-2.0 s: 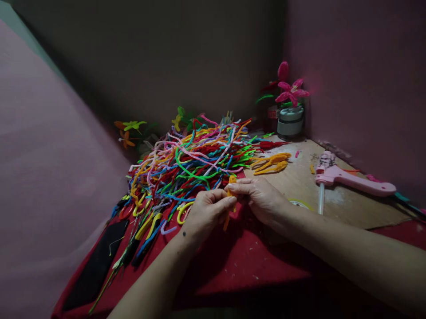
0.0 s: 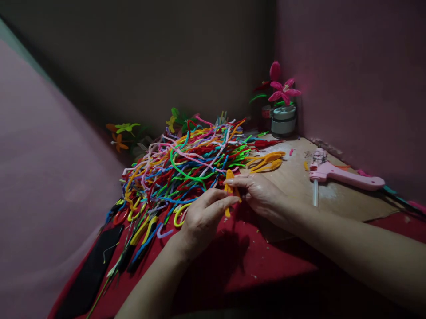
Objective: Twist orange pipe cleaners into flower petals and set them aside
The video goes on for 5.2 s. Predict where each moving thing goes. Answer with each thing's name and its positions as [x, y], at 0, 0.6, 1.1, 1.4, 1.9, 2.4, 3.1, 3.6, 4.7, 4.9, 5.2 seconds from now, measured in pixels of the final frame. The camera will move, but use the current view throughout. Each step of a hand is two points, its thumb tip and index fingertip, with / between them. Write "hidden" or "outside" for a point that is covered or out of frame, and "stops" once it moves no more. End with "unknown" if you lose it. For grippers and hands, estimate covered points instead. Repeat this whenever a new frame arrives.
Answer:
left hand: [225, 206]/[238, 200] [220, 202]/[225, 205] [223, 204]/[221, 211] [224, 207]/[223, 211] [228, 205]/[229, 203] [229, 206]/[233, 204] [228, 199]/[223, 204] [228, 199]/[227, 194] [228, 193]/[230, 200] [228, 194]/[230, 198] [224, 192]/[223, 194]
right hand: [227, 184]/[233, 186] [224, 189]/[231, 196] [226, 194]/[228, 202] [228, 196]/[231, 205] [226, 195]/[231, 202] [225, 195]/[232, 201] [224, 193]/[230, 199] [227, 186]/[229, 186] [224, 185]/[229, 193] [225, 181]/[230, 189] [224, 184]/[230, 194]

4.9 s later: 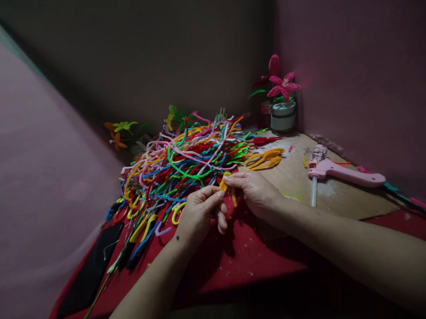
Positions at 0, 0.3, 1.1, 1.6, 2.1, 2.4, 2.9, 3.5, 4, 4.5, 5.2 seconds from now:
orange pipe cleaner petal: [226, 183] [223, 183] [216, 182] [216, 184] [215, 186] [215, 187] [216, 185] [222, 188] [226, 189] [218, 184] [221, 188]
left hand: [225, 192]/[227, 196] [221, 190]/[220, 192] [223, 192]/[218, 195] [222, 194]/[217, 194] [222, 196]/[217, 193] [223, 197]/[217, 194] [219, 191]/[217, 190] [225, 192]/[226, 192] [223, 195]/[225, 195] [221, 192]/[221, 195] [222, 193]/[221, 199]
right hand: [222, 179]/[227, 187] [221, 182]/[227, 192] [218, 182]/[226, 185] [225, 188]/[221, 191] [227, 188]/[223, 191] [225, 192]/[222, 197] [221, 186]/[220, 197] [221, 178]/[221, 184] [224, 174]/[227, 182] [220, 187]/[224, 192] [225, 196]/[225, 197]

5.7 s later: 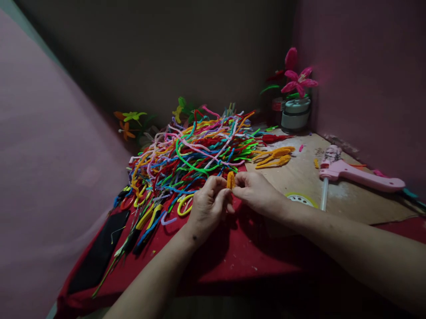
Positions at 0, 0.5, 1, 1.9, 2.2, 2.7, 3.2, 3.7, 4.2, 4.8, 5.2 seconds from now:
orange pipe cleaner petal: [230, 183] [231, 188] [231, 193] [223, 185] [221, 187] [221, 191] [222, 188] [228, 199] [234, 204] [231, 197] [227, 195]
left hand: [231, 189]/[229, 189] [233, 190]/[233, 189] [235, 197]/[236, 198] [226, 187]/[224, 180] [224, 186]/[222, 186] [226, 191]/[224, 195] [221, 183]/[221, 186] [225, 197]/[225, 199] [230, 208]/[230, 209] [225, 200]/[229, 196] [225, 196]/[228, 186]
right hand: [235, 191]/[237, 194] [230, 179]/[232, 184] [230, 182]/[228, 186] [223, 187]/[227, 196] [221, 195]/[226, 203] [225, 200]/[225, 205] [226, 196]/[225, 192] [229, 201]/[229, 202] [235, 206]/[233, 208] [234, 197]/[233, 197] [228, 194]/[230, 195]

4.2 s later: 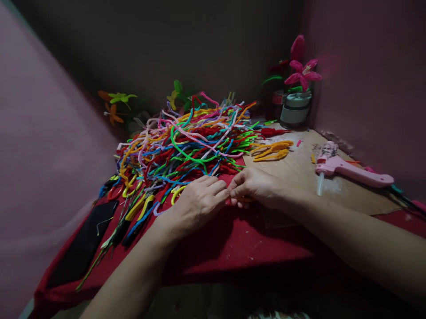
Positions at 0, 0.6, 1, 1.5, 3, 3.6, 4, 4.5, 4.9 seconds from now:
orange pipe cleaner petal: [232, 196] [229, 188] [226, 186] [221, 178] [224, 177] [223, 168] [223, 172] [224, 174] [224, 176]
left hand: [227, 200]/[227, 200] [223, 191]/[227, 188] [223, 187]/[227, 177] [221, 178]/[221, 175] [222, 176]/[225, 179] [216, 154]/[216, 161] [222, 161]/[216, 173] [224, 165]/[224, 173] [223, 166]/[224, 174]
right hand: [232, 198]/[231, 199] [232, 189]/[231, 188] [227, 185]/[228, 186] [223, 187]/[226, 193] [225, 187]/[229, 193] [222, 174]/[231, 180] [220, 178]/[229, 184] [219, 181]/[230, 185] [221, 182]/[228, 186]

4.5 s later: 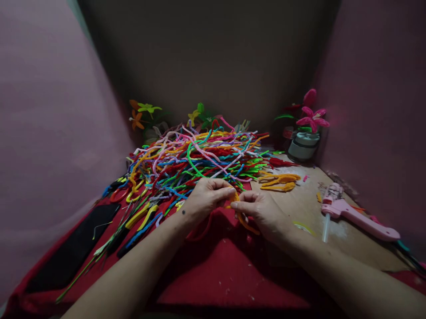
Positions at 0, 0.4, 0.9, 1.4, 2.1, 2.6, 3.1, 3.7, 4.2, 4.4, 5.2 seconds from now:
orange pipe cleaner petal: [236, 199] [236, 201] [234, 199] [239, 192] [238, 192] [235, 196] [235, 196] [233, 198] [234, 198] [240, 193] [250, 187]
left hand: [237, 191]/[236, 198] [237, 192]/[235, 199] [236, 196]/[235, 203] [239, 193]/[233, 200] [238, 199]/[232, 206] [239, 204]/[235, 210] [237, 205]/[231, 209] [237, 194]/[234, 198] [239, 195]/[234, 201] [242, 195]/[233, 202] [254, 200]/[248, 212]
right hand: [231, 205]/[240, 211] [232, 207]/[238, 212] [231, 205]/[237, 214] [235, 195]/[237, 207] [235, 195]/[235, 201] [233, 202]/[235, 205] [233, 203]/[233, 206] [235, 209]/[233, 209] [233, 206]/[236, 210] [236, 197]/[244, 206] [244, 188]/[246, 193]

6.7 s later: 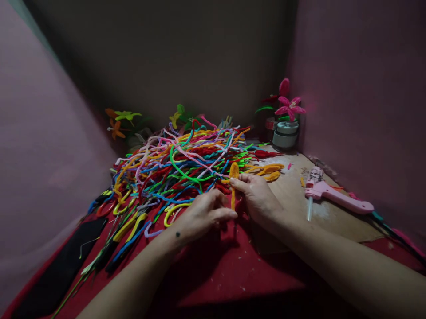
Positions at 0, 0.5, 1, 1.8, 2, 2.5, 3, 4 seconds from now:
orange pipe cleaner petal: [234, 178] [223, 190] [229, 189] [223, 192] [223, 193] [222, 193] [221, 194] [221, 200]
left hand: [237, 207]/[230, 207] [222, 188]/[220, 190] [227, 193]/[223, 185] [223, 189]/[223, 189] [226, 195]/[227, 193] [227, 192]/[227, 192] [225, 194]/[223, 196] [222, 190]/[223, 195]
right hand: [229, 180]/[233, 187] [222, 194]/[225, 199] [223, 188]/[228, 193] [221, 200]/[223, 204] [220, 204]/[223, 208] [219, 203]/[225, 208] [218, 204]/[225, 212] [221, 208]/[228, 213]

